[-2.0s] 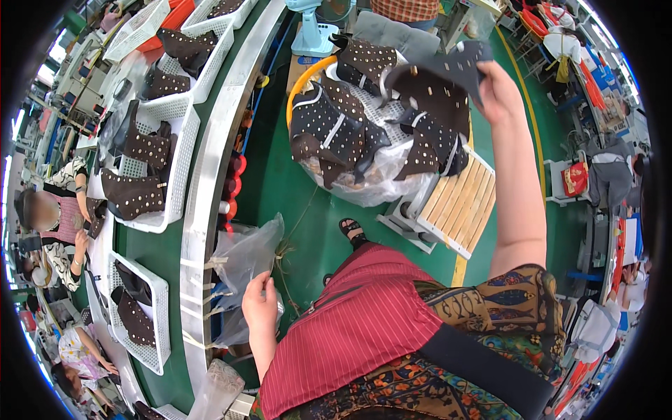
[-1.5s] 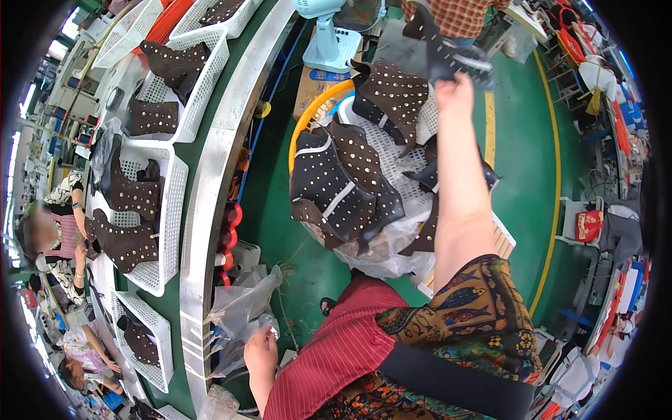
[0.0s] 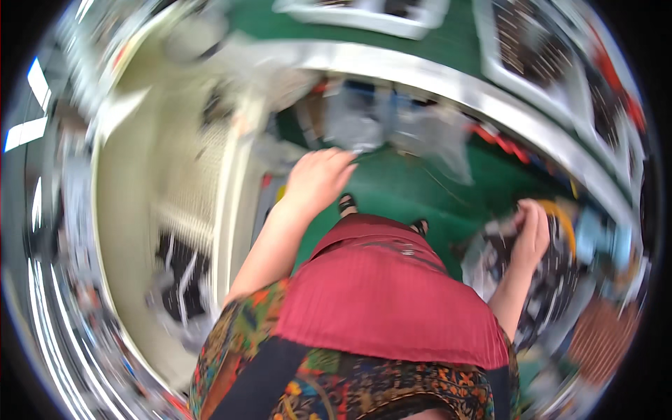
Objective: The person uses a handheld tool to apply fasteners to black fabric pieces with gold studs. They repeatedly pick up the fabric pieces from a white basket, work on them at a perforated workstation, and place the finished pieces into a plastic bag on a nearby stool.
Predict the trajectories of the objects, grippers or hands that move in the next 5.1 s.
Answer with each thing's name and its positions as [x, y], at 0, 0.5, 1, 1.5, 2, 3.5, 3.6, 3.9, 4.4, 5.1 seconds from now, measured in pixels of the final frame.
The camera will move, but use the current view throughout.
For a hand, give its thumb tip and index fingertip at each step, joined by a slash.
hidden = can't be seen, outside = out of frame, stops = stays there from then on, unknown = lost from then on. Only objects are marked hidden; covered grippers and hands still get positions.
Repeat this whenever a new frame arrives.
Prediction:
black studded fabric piece: [181, 275] [181, 275] [183, 261] [182, 226] [202, 209] [191, 210] [189, 211] [179, 219] [190, 221] [189, 224]
black handheld spray gun: [217, 102] [217, 102] [217, 102] [217, 102] [230, 106] [164, 152] [165, 153] [181, 162] [194, 176] [195, 179]
left hand: [349, 169]/[349, 158] [186, 230]/[177, 237] [177, 262]/[180, 264] [183, 193]/[185, 197] [184, 204]/[174, 200] [180, 213]/[168, 210] [180, 216]/[167, 213] [195, 242]/[182, 239] [205, 258]/[195, 247] [205, 256]/[194, 246]
right hand: [532, 208]/[521, 203] [314, 156]/[314, 158] [228, 192]/[227, 189] [206, 215]/[207, 210] [239, 111]/[244, 98] [164, 168]/[164, 155] [165, 169]/[165, 156] [180, 177]/[179, 164] [193, 193]/[189, 182] [194, 198]/[196, 187]

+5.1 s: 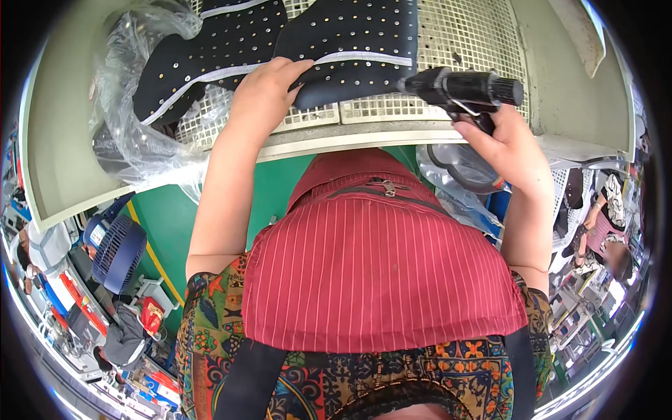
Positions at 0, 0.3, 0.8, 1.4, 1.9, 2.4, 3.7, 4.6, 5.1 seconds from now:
black studded fabric piece: [352, 44] [393, 34] hidden hidden [568, 298] [470, 386] [288, 323] [320, 351] [320, 351]
black handheld spray gun: [464, 91] [507, 87] [495, 85] [504, 93] stops
left hand: [299, 86]/[311, 62] [310, 83]/[314, 55] [338, 12]/[332, 5] [368, 23]/[370, 8] [403, 119]/[413, 72] [513, 275]/[520, 238] [407, 320]/[406, 322] [404, 303]/[405, 304] [428, 266]/[428, 256]
right hand: [462, 127]/[466, 113] [502, 118]/[500, 109] [511, 104]/[516, 96] [463, 44]/[413, 35] [502, 149]/[520, 116] [493, 324]/[512, 315] [275, 284]/[272, 283] [324, 290]/[324, 282] [387, 289]/[384, 287]

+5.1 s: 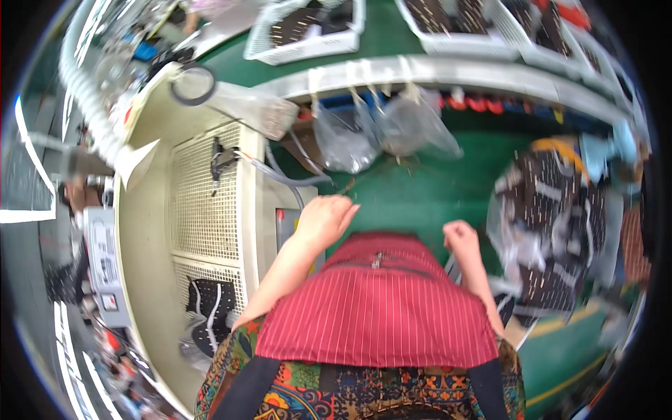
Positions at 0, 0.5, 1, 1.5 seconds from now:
left hand: [356, 211]/[343, 213] [215, 255]/[205, 252] [225, 260]/[214, 258] [218, 265]/[218, 263]
right hand: [445, 228]/[444, 231] [326, 220]/[327, 216] [296, 236]/[298, 230] [281, 152]/[285, 156]

